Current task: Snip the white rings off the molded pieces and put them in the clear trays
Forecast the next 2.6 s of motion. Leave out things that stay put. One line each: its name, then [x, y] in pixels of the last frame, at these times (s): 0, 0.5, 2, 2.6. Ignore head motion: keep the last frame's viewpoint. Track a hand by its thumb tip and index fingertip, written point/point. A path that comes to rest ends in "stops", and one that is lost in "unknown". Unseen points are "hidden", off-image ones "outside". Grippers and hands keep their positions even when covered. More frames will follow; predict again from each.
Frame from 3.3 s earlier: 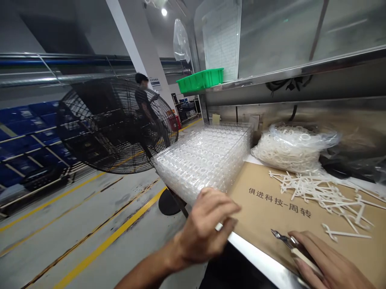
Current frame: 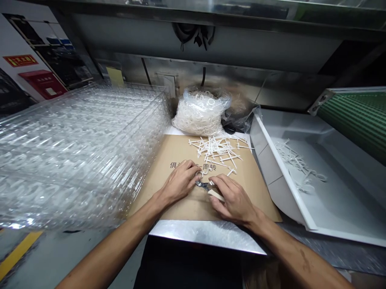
metal snips with cream handles: [208, 188] [215, 183] [215, 180] [215, 179]
left hand: [200, 176]/[203, 172] [197, 169]/[199, 162] [200, 172]/[201, 167] [201, 174]/[202, 168]
right hand: [212, 196]/[208, 182] [215, 189]/[210, 181] [216, 183]/[211, 188] [216, 183]/[212, 189]

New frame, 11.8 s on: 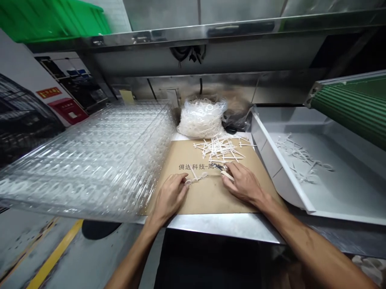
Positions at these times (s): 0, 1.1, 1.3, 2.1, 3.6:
metal snips with cream handles: [222, 169] [214, 183] [210, 187] stops
white molded piece with rings: [195, 177] [194, 170] [197, 173] [202, 175] [204, 178]
left hand: [187, 184]/[189, 176] [187, 180]/[187, 174] [191, 183]/[189, 175] [194, 186]/[192, 178] [196, 188]/[195, 179]
right hand: [225, 175]/[224, 167] [216, 187]/[211, 189] [213, 191]/[211, 197] [212, 192]/[209, 197] [213, 193]/[215, 203]

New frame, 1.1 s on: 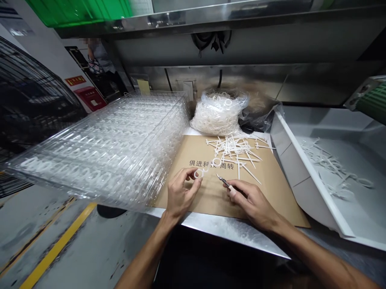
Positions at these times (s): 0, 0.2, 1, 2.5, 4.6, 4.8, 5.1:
white molded piece with rings: [206, 169] [210, 172] [215, 175] [217, 178] hidden hidden hidden
left hand: [199, 178]/[198, 172] [203, 182]/[202, 174] [206, 185]/[205, 177] [208, 188]/[207, 178] [23, 162]/[45, 155] [23, 176]/[43, 165] [174, 222]/[188, 213]
right hand: [229, 190]/[224, 190] [227, 194]/[223, 200] [225, 195]/[221, 199] [226, 196]/[227, 206] unknown

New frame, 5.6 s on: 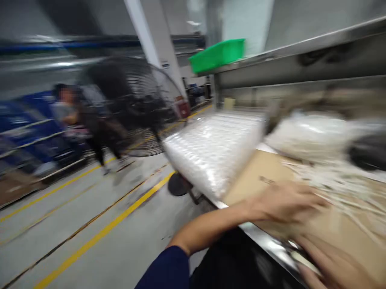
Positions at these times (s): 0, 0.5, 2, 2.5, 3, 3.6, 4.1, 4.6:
metal snips with cream handles: [299, 255] [278, 248] [289, 249] [295, 245] [308, 220] [304, 223] stops
white molded piece with rings: hidden [344, 203] [290, 198] [287, 197] [282, 198] [286, 202] [289, 205] [291, 206]
left hand: [308, 217]/[322, 216] [339, 207]/[351, 207] [277, 193]/[274, 192] [277, 191]/[280, 191] [276, 197]/[271, 193] [277, 199]/[272, 195] [280, 202]/[274, 197] [280, 202]/[276, 198]
right hand: [290, 261]/[282, 250] [289, 267]/[287, 248] [300, 259]/[285, 236] [303, 254]/[288, 235] [314, 227]/[302, 227] [309, 226]/[299, 231] stops

